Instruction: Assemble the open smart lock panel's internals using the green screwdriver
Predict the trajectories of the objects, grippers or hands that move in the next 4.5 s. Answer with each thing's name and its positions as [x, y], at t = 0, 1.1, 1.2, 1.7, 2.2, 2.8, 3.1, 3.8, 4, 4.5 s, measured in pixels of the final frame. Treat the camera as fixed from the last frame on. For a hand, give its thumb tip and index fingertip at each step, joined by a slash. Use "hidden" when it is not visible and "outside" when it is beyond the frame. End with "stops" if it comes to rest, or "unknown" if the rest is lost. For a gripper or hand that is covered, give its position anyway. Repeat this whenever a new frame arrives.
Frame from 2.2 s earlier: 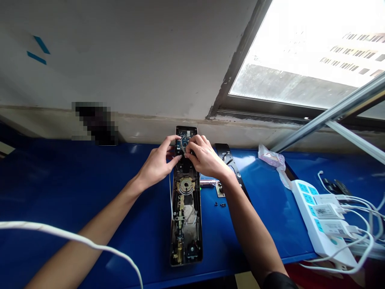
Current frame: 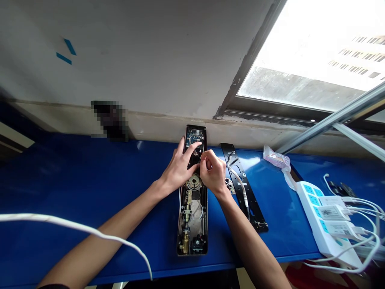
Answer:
green and black screwdriver: hidden hidden hidden hidden hidden hidden hidden [244, 153] [242, 150] [224, 143]
right hand: [205, 159]/[202, 163] [203, 156]/[202, 156] [204, 157]/[203, 157] [205, 160]/[203, 163] [217, 154]/[218, 156] [208, 185]/[209, 184] [204, 191]/[205, 182] [238, 157]/[242, 150] [237, 148]/[245, 137] [222, 142]/[226, 124]

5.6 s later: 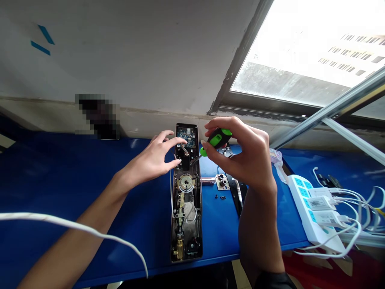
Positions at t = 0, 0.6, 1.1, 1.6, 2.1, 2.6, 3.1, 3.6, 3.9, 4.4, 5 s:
green and black screwdriver: [212, 144] [212, 143] [212, 145] [210, 149] [212, 150] [214, 148] [213, 149] [211, 149] [214, 147] [217, 147] [262, 161]
left hand: [181, 160]/[186, 143] [188, 166]/[192, 153] [187, 163]/[188, 137] [184, 165]/[190, 137] [186, 167]/[190, 140] [186, 163]/[190, 145] [187, 166]/[193, 156] [188, 167]/[193, 157] [188, 167]/[192, 157] [189, 167]/[192, 159] [204, 177]/[204, 181]
right hand: [210, 144]/[204, 132] [201, 140]/[211, 137] [200, 141]/[206, 136] [209, 148]/[200, 140] [211, 150]/[200, 134] [207, 148]/[203, 133] [210, 149]/[200, 133] [205, 150]/[197, 133] [208, 148]/[199, 132] [214, 143]/[205, 133] [255, 158]/[249, 141]

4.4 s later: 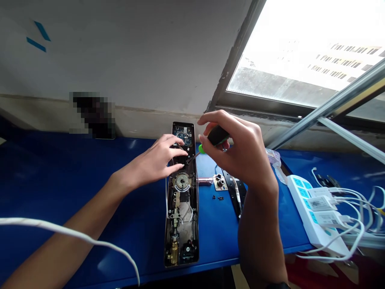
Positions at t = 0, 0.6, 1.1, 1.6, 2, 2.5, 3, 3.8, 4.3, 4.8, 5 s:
green and black screwdriver: [212, 140] [258, 155] [261, 161] [259, 160] [249, 156] [238, 154] [238, 155] [246, 155] [252, 156] [251, 156] [249, 154]
open smart lock panel: [182, 194] [181, 194] [178, 195] [178, 195] [181, 195] [181, 195] [182, 202] stops
left hand: [184, 165]/[189, 157] [200, 175]/[201, 179] [212, 175]/[207, 177] [212, 176]/[209, 177] [208, 174]/[207, 167] [209, 189]/[202, 187] [212, 198]/[199, 197] [206, 169]/[206, 176] unknown
right hand: [209, 137]/[199, 126] [252, 152]/[244, 135] [256, 161]/[248, 145] [256, 159]/[247, 144] [245, 155]/[238, 143] [234, 153]/[228, 142] [234, 154]/[227, 142] [242, 156]/[235, 144] [249, 155]/[241, 144] [247, 156]/[240, 144] [244, 155]/[237, 142]

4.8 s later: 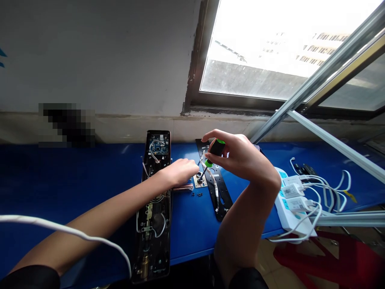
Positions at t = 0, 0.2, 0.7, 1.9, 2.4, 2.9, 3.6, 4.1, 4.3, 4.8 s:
green and black screwdriver: [212, 155] [208, 153] [158, 141] [136, 152] [134, 156] [141, 158] stops
right hand: [208, 155]/[202, 144] [204, 155]/[198, 143] [153, 143]/[151, 122] [133, 152]/[126, 139] [129, 155]/[119, 147] [139, 159]/[127, 150] [142, 157]/[124, 145] [143, 158]/[125, 146] [140, 158]/[131, 146] [142, 156]/[126, 143]

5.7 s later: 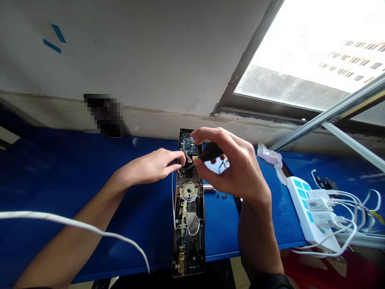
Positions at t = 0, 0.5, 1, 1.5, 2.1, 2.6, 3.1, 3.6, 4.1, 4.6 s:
green and black screwdriver: [206, 155] [208, 155] [240, 153] [254, 165] [263, 165] [261, 161] [232, 147] [221, 146] [220, 145] [217, 146]
left hand: [183, 167]/[186, 168] [182, 167]/[186, 165] [194, 173]/[193, 176] [212, 176]/[214, 182] [218, 176]/[219, 179] [214, 172]/[218, 175] [192, 157]/[199, 158] [187, 151]/[197, 156] [185, 146]/[191, 150] [190, 153]/[192, 144]
right hand: [201, 158]/[192, 138] [202, 154]/[194, 139] [238, 153]/[239, 132] [251, 167]/[242, 148] [258, 167]/[251, 148] [257, 166]/[250, 146] [229, 148]/[225, 129] [218, 146]/[213, 130] [215, 143]/[212, 129] [207, 144]/[207, 131]

